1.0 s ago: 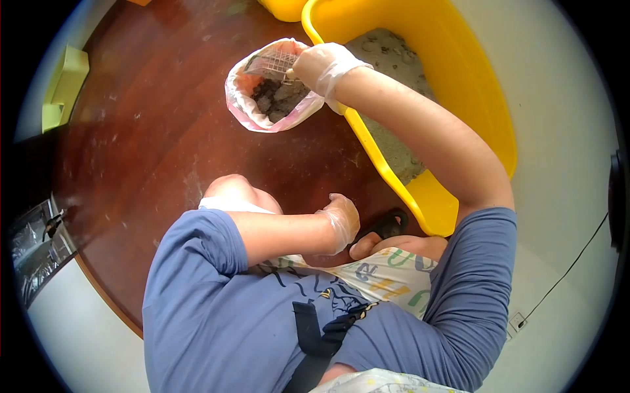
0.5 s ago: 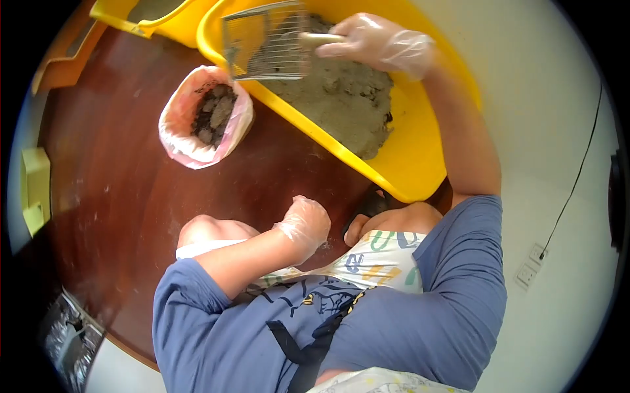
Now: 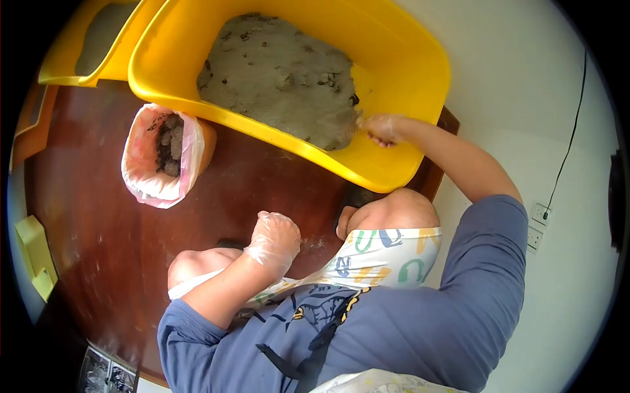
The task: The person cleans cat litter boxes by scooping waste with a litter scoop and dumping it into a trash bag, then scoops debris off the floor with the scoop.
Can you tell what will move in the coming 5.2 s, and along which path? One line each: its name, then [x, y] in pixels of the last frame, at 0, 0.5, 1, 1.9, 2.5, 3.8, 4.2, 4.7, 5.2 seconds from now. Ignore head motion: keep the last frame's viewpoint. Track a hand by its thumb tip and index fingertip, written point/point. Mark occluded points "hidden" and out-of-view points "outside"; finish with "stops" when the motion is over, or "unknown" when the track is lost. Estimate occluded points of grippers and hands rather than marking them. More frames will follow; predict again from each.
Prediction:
metal litter scoop: [346, 120] [333, 130] [339, 119] [336, 119] [357, 72] [272, 62] [261, 55] [138, 94] [122, 158]
left hand: [287, 255]/[279, 239] [288, 254]/[278, 235] [291, 255]/[279, 233] [286, 233]/[280, 231] [287, 244]/[278, 231] [287, 238]/[280, 235] [289, 236]/[283, 234] [287, 250]/[284, 237] [288, 256]/[286, 242]
right hand: [359, 121]/[373, 136] [349, 136]/[348, 141] [349, 121]/[345, 129] [347, 127]/[340, 139] [349, 88]/[350, 99] [290, 83]/[299, 87] [283, 74]/[292, 86] [185, 81]/[208, 89] [171, 141]/[157, 143]

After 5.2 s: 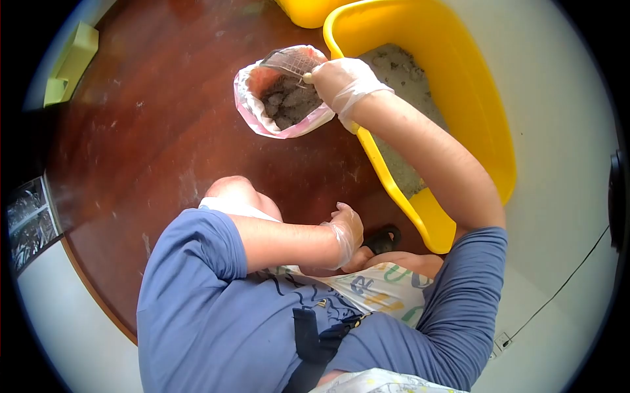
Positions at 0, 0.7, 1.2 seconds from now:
metal litter scoop: [287, 64] [317, 64] [309, 75]
left hand: [335, 248]/[339, 237] [344, 238]/[341, 231] [345, 236]/[341, 230]
right hand: [342, 96]/[323, 84] [355, 97]/[358, 97] [348, 109]/[351, 105]

